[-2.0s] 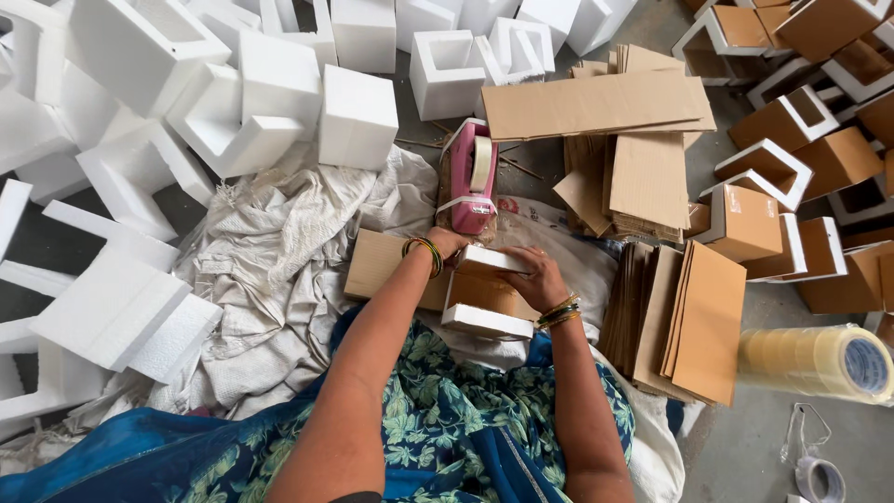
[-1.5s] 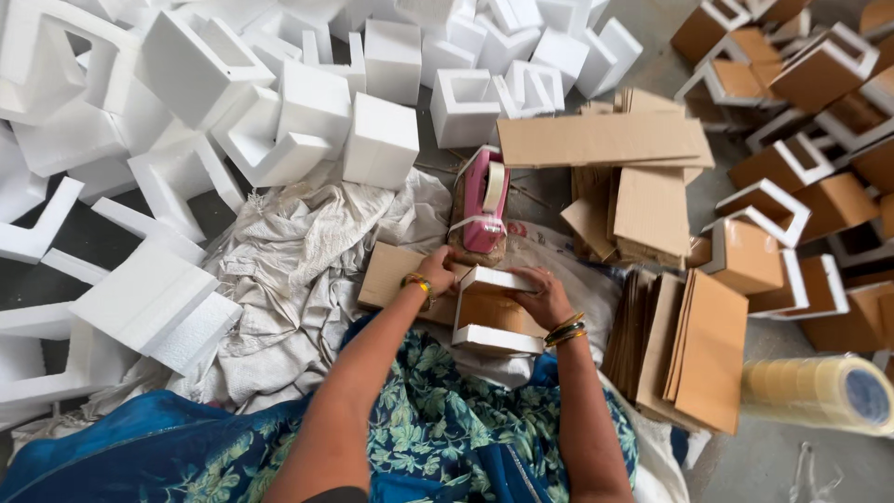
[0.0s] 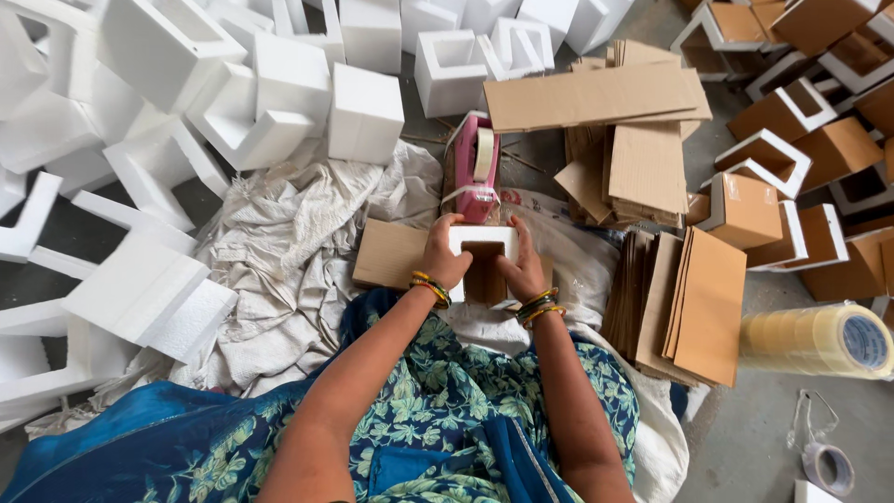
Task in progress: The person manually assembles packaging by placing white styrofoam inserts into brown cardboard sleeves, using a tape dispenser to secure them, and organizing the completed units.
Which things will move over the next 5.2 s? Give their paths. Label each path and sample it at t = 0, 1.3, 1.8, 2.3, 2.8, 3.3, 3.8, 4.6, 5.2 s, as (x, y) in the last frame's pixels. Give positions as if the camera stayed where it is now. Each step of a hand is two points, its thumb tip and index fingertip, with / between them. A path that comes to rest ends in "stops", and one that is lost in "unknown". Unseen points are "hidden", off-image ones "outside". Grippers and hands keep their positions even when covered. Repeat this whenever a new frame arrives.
cardboard-wrapped foam insert: (482, 261) (486, 262) (496, 256) (491, 261) (492, 266) (492, 278) (519, 320) (555, 257) hidden
white U-shaped foam insert: (73, 358) (73, 358) (73, 358) (73, 358) (73, 358) (73, 358) (73, 358) (73, 358) outside
left hand: (466, 250)/(457, 213) (485, 246)/(473, 228) (485, 242)/(476, 222) (480, 251)/(474, 232) (478, 250)/(473, 230) (480, 257)/(477, 238) (494, 319)/(500, 302) (361, 345)/(370, 287) (76, 362)/(61, 331)
right hand: (501, 260)/(516, 217) (489, 256)/(486, 266) (485, 286)/(481, 278) (473, 277)/(467, 269) (490, 212)/(489, 217) (492, 242)/(500, 235) (528, 266)/(524, 261) (583, 267)/(599, 251) (625, 284)/(621, 274)

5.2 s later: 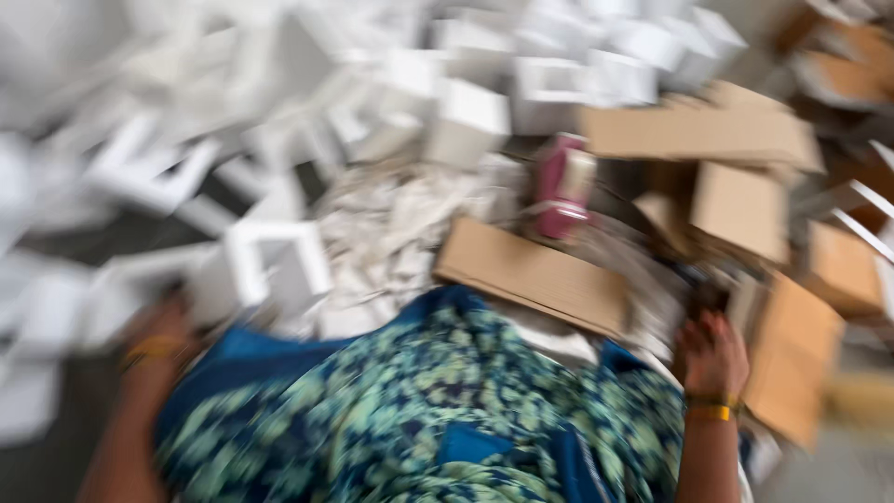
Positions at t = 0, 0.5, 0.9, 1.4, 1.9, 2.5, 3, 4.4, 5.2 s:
white U-shaped foam insert: (147, 286) (216, 171) (513, 262) (516, 269) (586, 270) (599, 274) (598, 273) (559, 279) (531, 274)
left hand: (211, 305)/(204, 277) (216, 193)/(196, 168) (516, 268)/(504, 231) (486, 268)/(487, 220) (504, 236)/(498, 229) (461, 263)/(444, 259) (459, 252)/(446, 251) (511, 299)/(519, 256) (508, 282)/(488, 251)
right hand: (725, 322)/(720, 312) (647, 351)/(655, 340) (637, 370)/(656, 347) (534, 338)/(553, 303) (599, 292)/(639, 261) (610, 305)/(648, 280) (609, 305)/(646, 278) (570, 304)/(603, 273) (611, 315)/(622, 308)

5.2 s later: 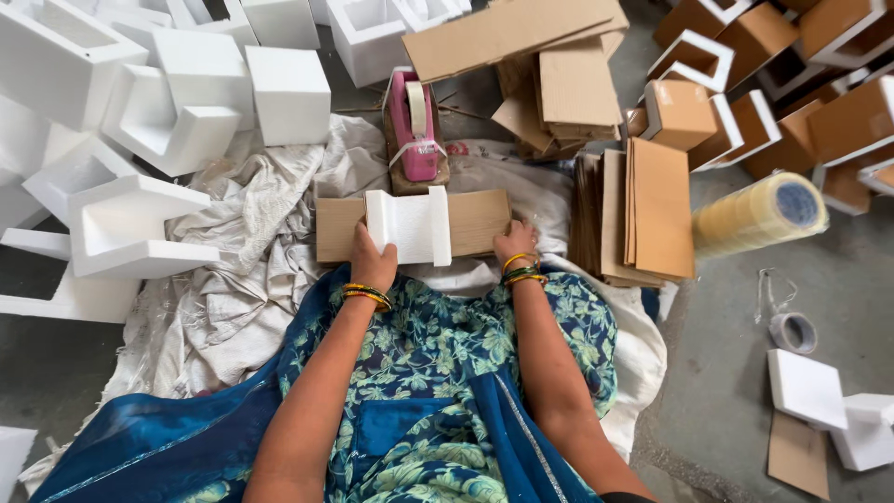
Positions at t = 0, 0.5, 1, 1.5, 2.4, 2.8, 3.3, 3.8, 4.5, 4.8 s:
white U-shaped foam insert: (409, 226) (427, 219) (430, 207) (433, 211) (424, 219) (426, 221) (433, 223) (443, 219) (437, 217) (438, 212)
long tan cardboard strip: hidden hidden (488, 217) (478, 230) (457, 256) (463, 249) (444, 241) (466, 234) (474, 239) (475, 236)
left hand: (391, 242)/(360, 219) (409, 223)/(385, 196) (454, 255)/(412, 188) (434, 264)/(414, 189) (421, 276)/(420, 213) (423, 276)/(419, 213) (421, 270)/(419, 203) (434, 268)/(429, 198) (427, 266)/(424, 197) (428, 263)/(425, 194)
right hand: (504, 232)/(512, 221) (472, 244)/(466, 217) (466, 261)/(457, 227) (458, 253)/(450, 215) (454, 255)/(448, 226) (471, 248)/(455, 217) (584, 190)/(586, 170) (522, 195)/(521, 192) (646, 211)/(709, 187) (648, 213)/(709, 189)

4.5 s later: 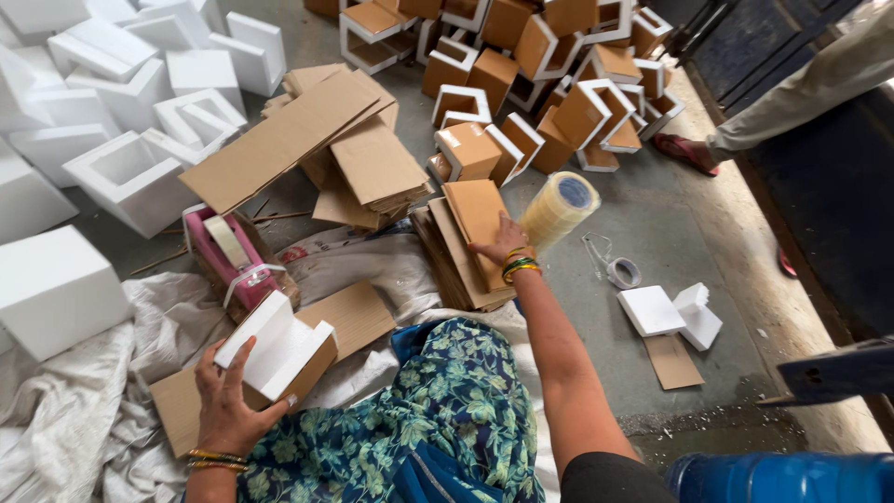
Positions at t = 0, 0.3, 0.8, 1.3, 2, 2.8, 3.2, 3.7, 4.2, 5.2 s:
white U-shaped foam insert: (275, 349) (276, 342) (276, 350) (268, 348) (266, 394) (274, 389) (274, 357) (278, 351) (291, 343) (292, 347)
orange-brown cardboard sheet: (482, 226) (482, 226) (480, 234) (469, 240) (300, 376) (291, 362) (274, 357) (277, 352) (289, 345) (286, 351)
left hand: (287, 403)/(251, 338) (288, 397)/(252, 333) (288, 401)/(250, 337) (284, 404)/(209, 337) (295, 405)/(258, 348) (296, 401)/(261, 353) (296, 404)/(257, 355) (301, 404)/(256, 352) (295, 406)/(251, 345) (299, 408)/(270, 355)
right hand: (469, 248)/(504, 210) (470, 251)/(503, 213) (467, 256)/(494, 229) (444, 255)/(454, 221) (295, 378)/(278, 347) (353, 416)/(300, 377) (296, 382)/(301, 369) (275, 372)/(310, 365) (309, 312)/(310, 306) (308, 310)/(309, 306)

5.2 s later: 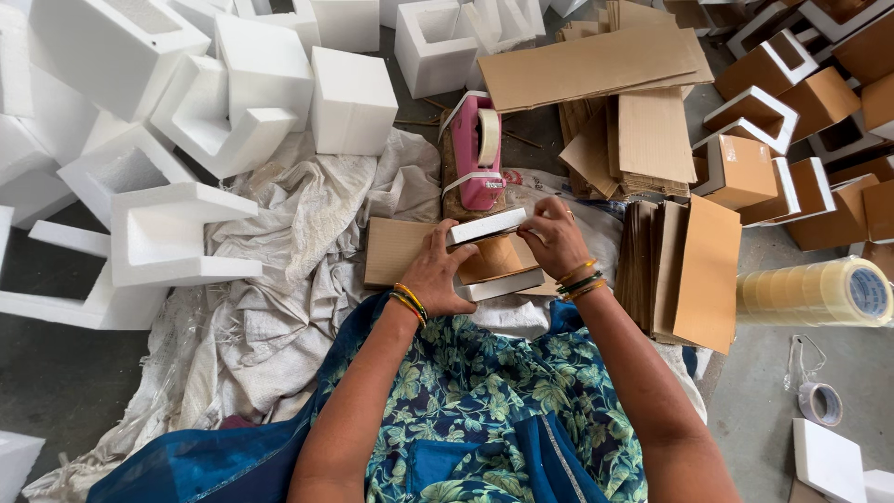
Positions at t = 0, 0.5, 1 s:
left hand: (471, 308)/(474, 251) (466, 221)/(475, 207) (466, 215)/(475, 203)

